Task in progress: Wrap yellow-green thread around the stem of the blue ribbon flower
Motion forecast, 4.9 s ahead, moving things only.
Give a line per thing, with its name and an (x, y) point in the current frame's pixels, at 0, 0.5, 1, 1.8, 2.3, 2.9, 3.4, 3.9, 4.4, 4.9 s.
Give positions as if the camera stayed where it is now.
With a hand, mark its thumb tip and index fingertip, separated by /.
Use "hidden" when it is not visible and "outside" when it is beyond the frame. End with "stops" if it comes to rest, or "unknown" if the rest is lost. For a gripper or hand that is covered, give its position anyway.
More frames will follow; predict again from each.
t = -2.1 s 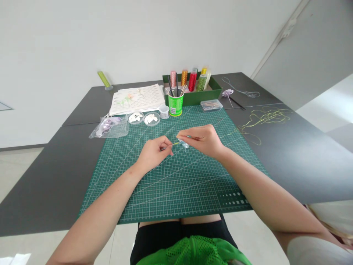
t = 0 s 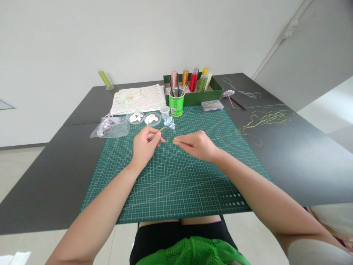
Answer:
blue ribbon flower: (169, 123) (185, 147) (191, 155) (192, 154) (191, 156) (192, 157) (172, 125) (167, 123) (168, 124) (173, 126)
left hand: (161, 132)/(159, 135) (174, 149)/(172, 151) (178, 158)/(176, 159) (180, 156)/(177, 158) (181, 159)/(177, 160) (181, 160)/(179, 161) (167, 137)/(164, 140) (163, 134)/(162, 135) (163, 134)/(163, 135) (169, 137)/(169, 139)
right hand: (176, 142)/(175, 148) (180, 136)/(179, 141) (180, 136)/(179, 140) (180, 136)/(180, 138) (180, 135)/(179, 136) (179, 135)/(179, 138) (180, 140)/(177, 145) (178, 142)/(173, 148) (180, 140)/(175, 139) (172, 141)/(161, 135)

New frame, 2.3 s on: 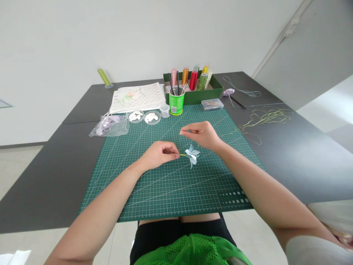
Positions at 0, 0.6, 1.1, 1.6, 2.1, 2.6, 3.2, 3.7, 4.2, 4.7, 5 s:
blue ribbon flower: (191, 155) (192, 155) (172, 123) (168, 121) (168, 122) (173, 124) (174, 125) (176, 126) (169, 122) (169, 123) (179, 139)
left hand: (181, 157)/(177, 158) (181, 158)/(180, 159) (167, 136)/(164, 139) (164, 132)/(162, 133) (163, 132)/(163, 133) (169, 136)/(169, 137) (171, 138)/(170, 138) (171, 137)/(171, 141) (166, 134)/(165, 139) (160, 132)/(160, 136) (169, 141)/(169, 146)
right hand: (180, 133)/(180, 134) (180, 134)/(180, 137) (180, 138)/(177, 144) (178, 140)/(174, 147) (180, 138)/(175, 138) (172, 139)/(162, 134) (169, 134)/(170, 135) (170, 133)/(172, 137) (169, 135)/(168, 138) (173, 138)/(171, 141) (180, 136)/(176, 140)

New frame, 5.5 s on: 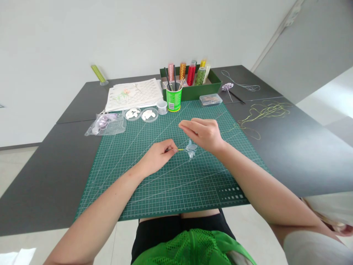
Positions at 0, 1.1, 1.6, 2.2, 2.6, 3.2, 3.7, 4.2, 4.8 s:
blue ribbon flower: (190, 149) (187, 138) (166, 119) (161, 116) (165, 120) (183, 141) (191, 151) (193, 151) (175, 126)
left hand: (177, 149)/(174, 156) (173, 142)/(168, 149) (156, 127)/(154, 134) (152, 126)/(151, 132) (154, 129)/(153, 134) (169, 142)/(168, 147) (176, 150)/(172, 155) (178, 151)/(173, 156) (164, 132)/(161, 140)
right hand: (182, 126)/(178, 128) (175, 132)/(177, 136) (172, 137)/(171, 141) (169, 142)/(168, 146) (172, 139)/(170, 142) (178, 128)/(176, 130) (179, 125)/(177, 128) (177, 127)/(177, 130) (174, 135)/(181, 142)

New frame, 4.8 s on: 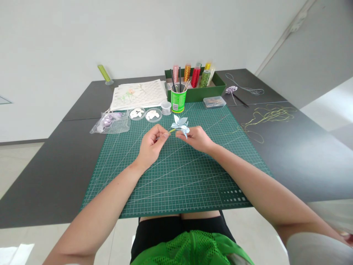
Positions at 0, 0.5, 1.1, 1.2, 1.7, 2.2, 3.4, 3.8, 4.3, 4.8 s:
blue ribbon flower: (180, 126) (168, 116) (166, 117) (167, 117) (186, 138) (194, 150) (169, 114) (161, 111) (164, 115) (181, 138)
left hand: (169, 132)/(165, 140) (159, 125)/(158, 131) (157, 126)/(156, 131) (158, 127)/(157, 132) (174, 141)/(170, 146) (180, 150)/(174, 154) (160, 125)/(160, 130) (153, 122)/(153, 127) (155, 125)/(153, 130) (169, 141)/(166, 144)
right hand: (178, 135)/(185, 143) (177, 140)/(171, 139) (174, 142)/(172, 145) (176, 141)/(173, 145) (187, 128)/(180, 132) (192, 120)/(181, 120) (180, 133)/(174, 137) (178, 138)/(175, 144) (177, 146)/(176, 149) (185, 134)/(181, 139)

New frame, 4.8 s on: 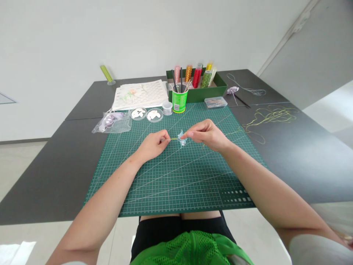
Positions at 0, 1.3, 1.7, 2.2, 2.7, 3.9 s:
blue ribbon flower: (181, 138) (194, 148) (175, 120) (170, 116) (165, 112) (171, 117)
left hand: (170, 140)/(167, 144) (185, 153)/(178, 155) (170, 131)/(166, 136) (165, 128)/(164, 127) (161, 125)/(160, 126) (168, 129)/(168, 131)
right hand: (186, 134)/(182, 139) (180, 133)/(177, 135) (179, 137)/(177, 140) (179, 138)/(173, 141) (192, 115)/(188, 123) (176, 135)/(169, 124)

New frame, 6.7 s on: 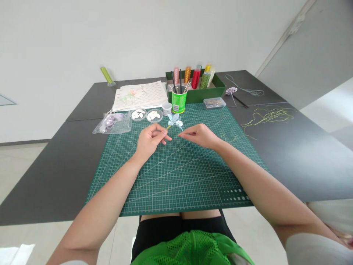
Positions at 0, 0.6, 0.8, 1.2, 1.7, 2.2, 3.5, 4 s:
blue ribbon flower: (175, 121) (167, 118) (168, 119) (179, 132) (191, 151) (193, 152) (167, 117) (154, 110)
left hand: (169, 131)/(166, 136) (162, 127)/(161, 130) (162, 128)/(161, 132) (171, 139)/(169, 142) (181, 155)/(179, 158) (184, 156)/(179, 158) (162, 128)/(163, 129) (152, 122)/(153, 122)
right hand: (181, 136)/(179, 138) (182, 139)/(181, 143) (182, 140)/(181, 144) (183, 139)/(180, 144) (184, 132)/(178, 135) (183, 131)/(177, 134) (180, 133)/(175, 136) (230, 105)/(241, 115)

